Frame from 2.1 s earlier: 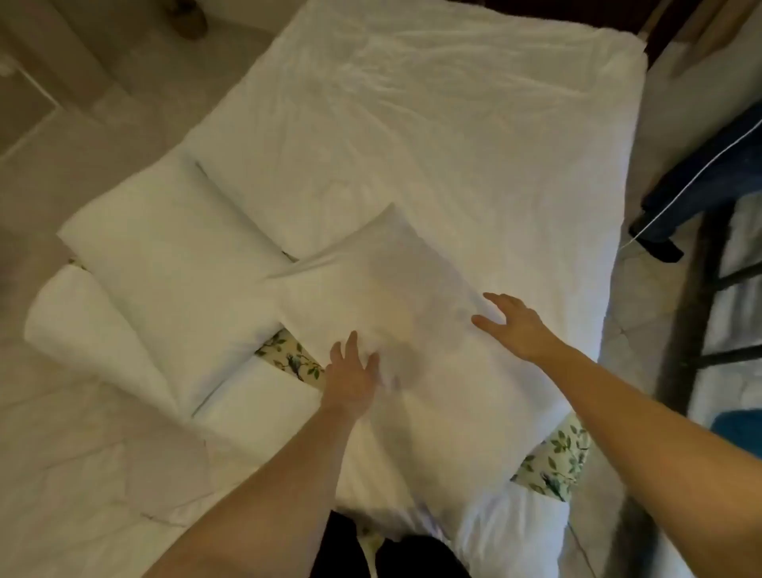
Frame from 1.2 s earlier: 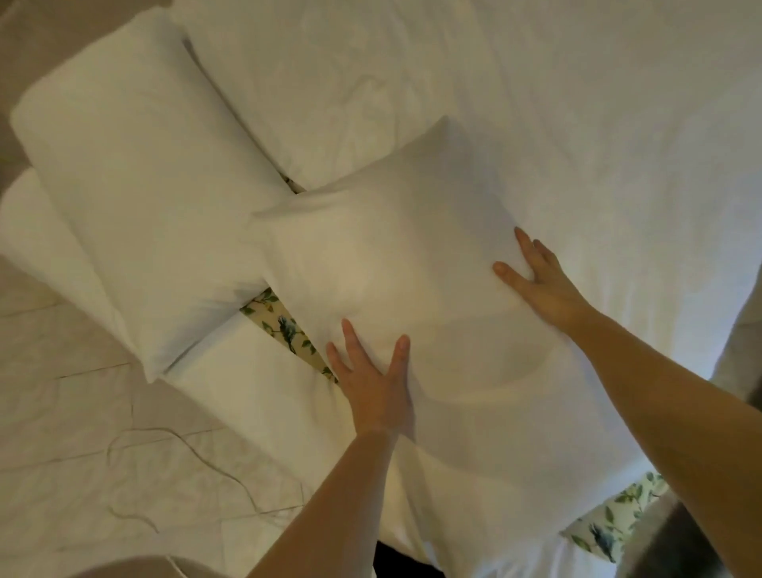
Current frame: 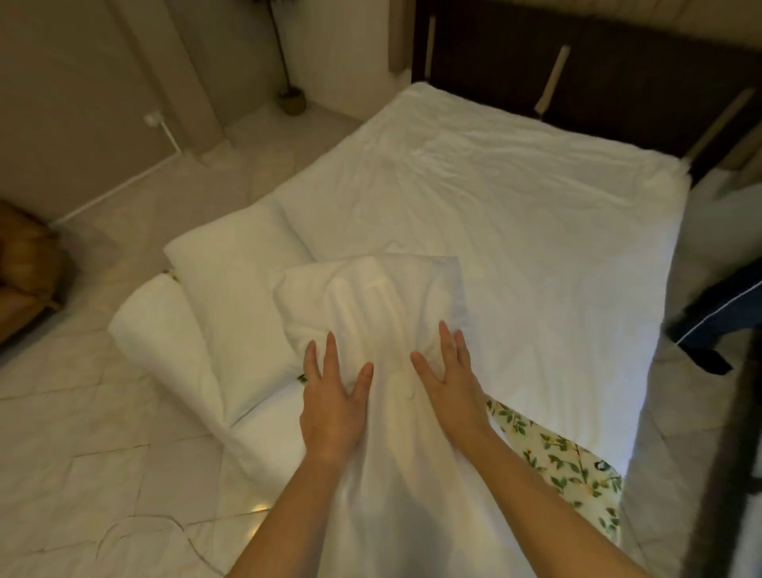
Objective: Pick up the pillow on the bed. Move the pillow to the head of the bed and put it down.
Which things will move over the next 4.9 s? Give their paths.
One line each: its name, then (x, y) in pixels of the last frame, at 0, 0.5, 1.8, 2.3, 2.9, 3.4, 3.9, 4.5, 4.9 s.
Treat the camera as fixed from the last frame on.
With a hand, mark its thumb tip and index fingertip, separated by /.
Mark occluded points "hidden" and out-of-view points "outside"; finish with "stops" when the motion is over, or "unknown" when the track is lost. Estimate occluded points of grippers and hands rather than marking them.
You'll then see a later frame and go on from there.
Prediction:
white pillow: (399, 423) (268, 418) outside outside outside outside outside outside (25, 111)
left hand: (368, 364)/(328, 333) (207, 350)/(155, 311) outside outside outside outside outside outside outside
right hand: (416, 355)/(444, 322) (251, 343)/(299, 301) outside outside outside outside outside outside (3, 52)/(31, 49)

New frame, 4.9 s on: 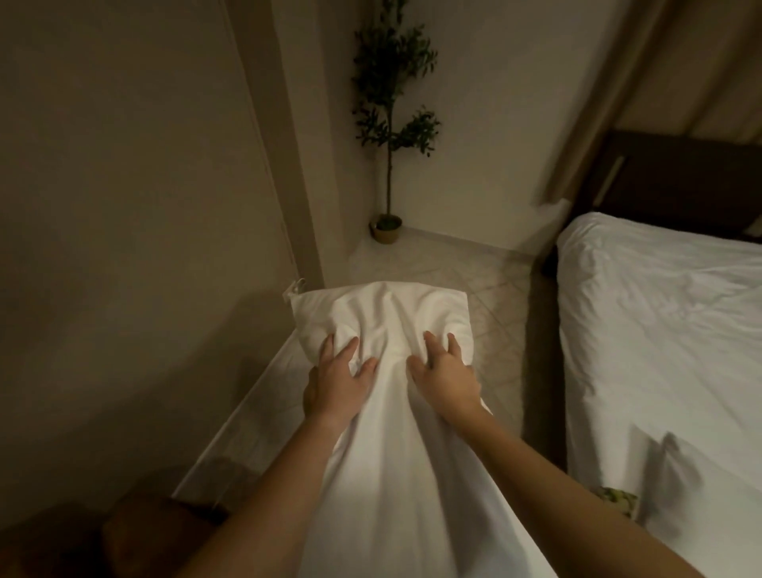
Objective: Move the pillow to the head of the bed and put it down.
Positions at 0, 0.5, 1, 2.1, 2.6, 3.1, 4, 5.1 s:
white pillow: (395, 427) (469, 315) (514, 252) (590, 183) (645, 178) (679, 170) (725, 179) outside
left hand: (376, 358)/(359, 339) (460, 259)/(442, 250) (514, 209)/(504, 203) (604, 151)/(600, 150) (668, 148)/(667, 148) (710, 148)/(713, 150) (756, 157)/(760, 157) outside
right hand: (413, 356)/(428, 331) (489, 262)/(502, 251) (539, 214)/(554, 211) (624, 157)/(642, 159) (687, 157)/(707, 161) (728, 155)/(748, 160) outside outside

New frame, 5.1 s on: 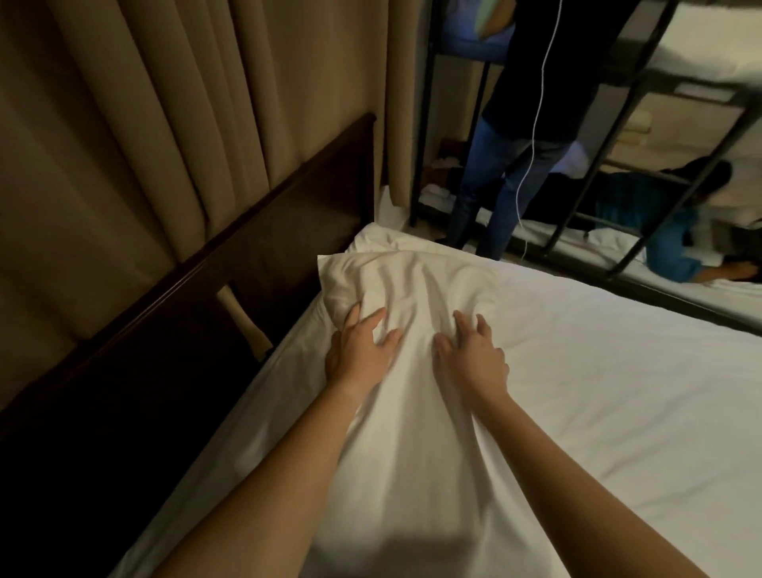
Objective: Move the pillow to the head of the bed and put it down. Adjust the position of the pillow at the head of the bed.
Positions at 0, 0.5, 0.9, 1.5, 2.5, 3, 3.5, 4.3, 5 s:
white pillow: (414, 399) (377, 343) (369, 324) (408, 326) (472, 301) (412, 279) (384, 266) (377, 277) (377, 282)
left hand: (399, 329)/(386, 309) (372, 276)/(370, 261) (366, 266)/(369, 252) (406, 265)/(400, 251) (477, 237)/(462, 224) (413, 223)/(407, 213) (379, 223)/(375, 215) (361, 251)/(359, 239) (361, 261)/(362, 247)
right hand: (443, 334)/(457, 312) (403, 290)/(426, 279) (393, 276)/(418, 270) (435, 279)/(455, 271) (507, 249)/(518, 240) (439, 236)/(455, 231) (399, 235)/(416, 230) (390, 257)/(408, 254) (389, 264)/(406, 257)

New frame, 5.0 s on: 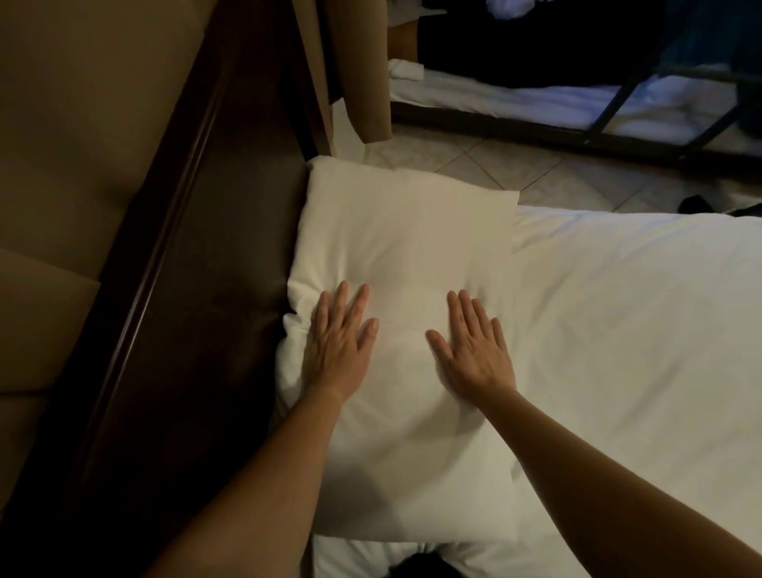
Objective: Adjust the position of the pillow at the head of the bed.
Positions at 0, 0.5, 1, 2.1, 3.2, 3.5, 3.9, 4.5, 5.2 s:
left hand: (369, 322)/(358, 287) (372, 355)/(353, 314) (362, 406)/(344, 366) (365, 446)/(350, 401) (532, 413)/(513, 368) (678, 457)/(647, 403) outside/(711, 488) outside/(582, 536) outside
right hand: (435, 329)/(455, 294) (434, 347)/(458, 307) (422, 406)/(445, 362) (425, 461)/(449, 407) (630, 446)/(647, 385) outside outside outside/(725, 489) outside

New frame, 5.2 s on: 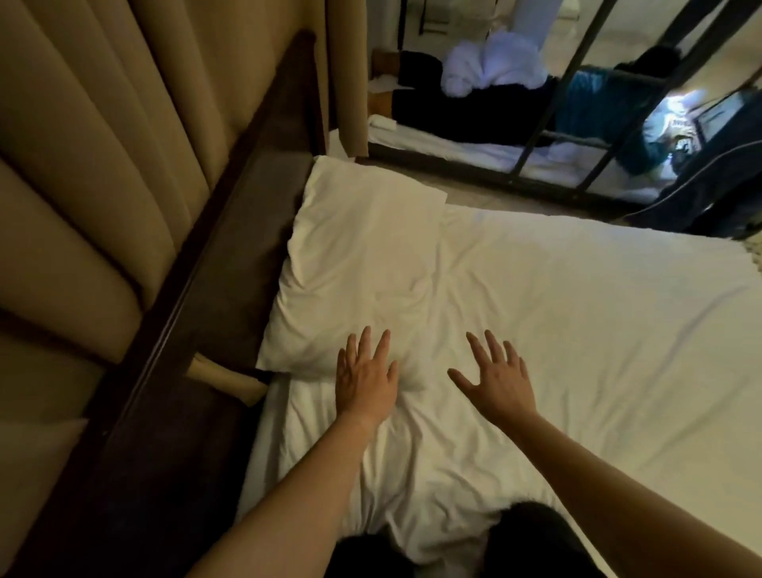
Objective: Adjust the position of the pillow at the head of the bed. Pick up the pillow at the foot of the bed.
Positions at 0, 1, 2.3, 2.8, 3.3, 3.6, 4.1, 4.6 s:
left hand: (394, 358)/(385, 328) (526, 427)/(513, 387) outside outside outside outside outside outside
right hand: (451, 368)/(473, 331) (591, 455)/(612, 416) outside outside outside outside outside outside

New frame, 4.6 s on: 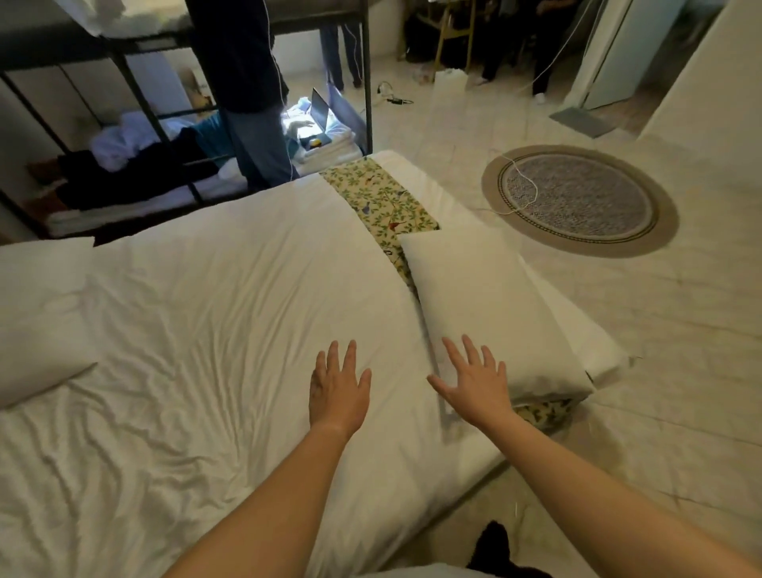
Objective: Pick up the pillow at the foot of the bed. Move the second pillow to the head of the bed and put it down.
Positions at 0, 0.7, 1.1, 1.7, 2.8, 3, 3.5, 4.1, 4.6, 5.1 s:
white pillow: (491, 310) (491, 310) (491, 310) (491, 310) (481, 307) (482, 307) (489, 298) (499, 291) (495, 302) (472, 339)
left hand: (365, 367)/(348, 340) (475, 304)/(451, 288) (482, 281)/(464, 266) (477, 270)/(458, 260) (454, 269)/(432, 265) (457, 268)/(437, 262) (476, 259)/(455, 250) (484, 248)/(458, 239) (480, 261)/(448, 253) (449, 308)/(412, 305)
right hand: (430, 373)/(448, 336) (525, 305)/(530, 277) (528, 281)/(536, 258) (527, 266)/(534, 248) (508, 265)/(517, 256) (506, 263)/(517, 254) (503, 255)/(514, 239) (515, 239)/(525, 221) (513, 249)/(514, 223) (479, 283)/(468, 249)

